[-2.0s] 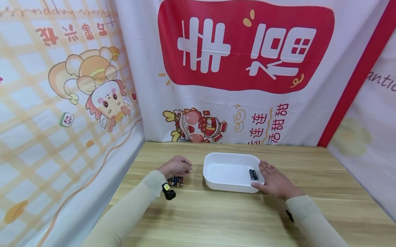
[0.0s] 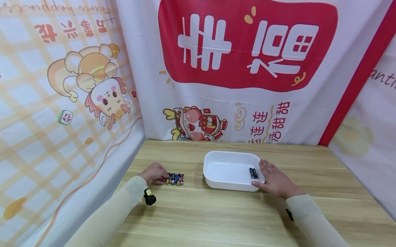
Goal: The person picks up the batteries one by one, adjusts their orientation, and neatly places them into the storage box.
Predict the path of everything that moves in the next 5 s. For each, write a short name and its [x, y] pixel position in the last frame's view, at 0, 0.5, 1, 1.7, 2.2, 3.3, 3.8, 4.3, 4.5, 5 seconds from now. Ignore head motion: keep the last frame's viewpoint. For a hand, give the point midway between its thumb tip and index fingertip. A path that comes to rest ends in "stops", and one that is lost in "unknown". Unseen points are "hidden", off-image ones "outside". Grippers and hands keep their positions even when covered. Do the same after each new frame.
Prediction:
black and copper battery: [166, 178] [166, 179] [165, 179] [167, 176] [167, 170] [173, 163] [179, 160] [187, 155] [190, 155] [198, 153]
left hand: [165, 175] [167, 175] [164, 177] [166, 172] [165, 166] [170, 160] [177, 157] [185, 152] [188, 152] [197, 150]

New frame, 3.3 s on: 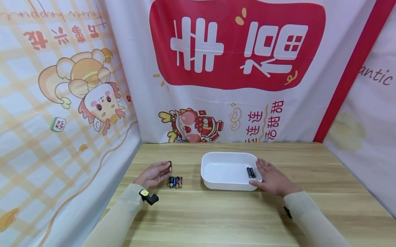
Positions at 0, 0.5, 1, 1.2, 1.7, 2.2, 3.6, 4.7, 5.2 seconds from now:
black and copper battery: [170, 166] [176, 162] [184, 158] [187, 158] [195, 155] [205, 155] [225, 163] [236, 168] [240, 169]
left hand: [167, 163] [174, 160] [182, 155] [185, 154] [193, 152] [203, 151] [223, 160] [234, 165] [239, 166]

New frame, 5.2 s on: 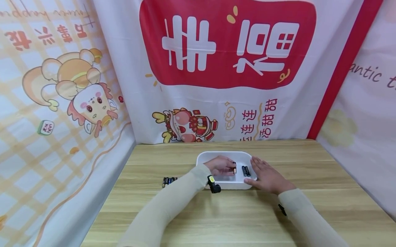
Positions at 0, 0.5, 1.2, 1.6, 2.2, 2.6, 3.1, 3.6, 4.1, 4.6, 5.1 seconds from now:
black and copper battery: [235, 168] [238, 169] [240, 172] stops
left hand: [233, 165] [237, 167] [239, 170] [239, 171] [239, 171] [239, 170] [236, 168] [226, 164] [213, 162] [200, 162] [188, 169]

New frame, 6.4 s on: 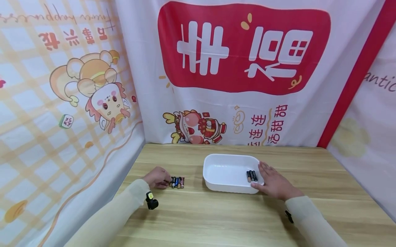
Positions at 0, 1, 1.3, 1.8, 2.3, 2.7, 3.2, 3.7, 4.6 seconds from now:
black and gold battery: [171, 182] [169, 182] [168, 180] [168, 180] [168, 177] [171, 173] [177, 172] [186, 167] [203, 163]
left hand: [168, 180] [165, 180] [166, 179] [164, 178] [167, 175] [170, 170] [176, 169] [184, 164] [201, 161]

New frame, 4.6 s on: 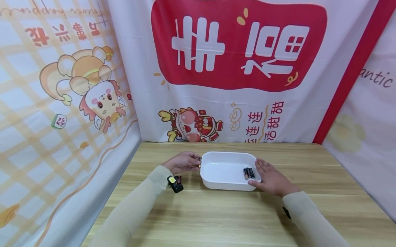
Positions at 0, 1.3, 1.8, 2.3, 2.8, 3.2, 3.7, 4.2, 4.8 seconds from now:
black and gold battery: [200, 163] [218, 161] [223, 162] [230, 165] [232, 169] [236, 172] [239, 173] [241, 173] [244, 174]
left hand: [198, 160] [216, 158] [222, 161] [227, 162] [230, 167] [233, 170] [237, 173] [239, 172] [241, 173]

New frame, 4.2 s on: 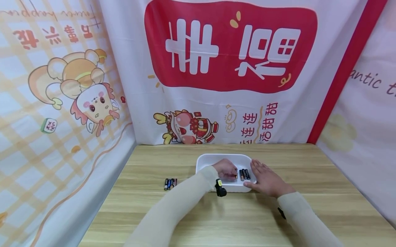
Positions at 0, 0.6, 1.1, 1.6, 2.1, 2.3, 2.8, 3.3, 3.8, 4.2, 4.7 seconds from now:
left hand: [235, 173] [237, 174] [235, 173] [235, 173] [234, 174] [232, 174] [223, 169] [214, 167] [203, 167] [196, 167] [187, 170]

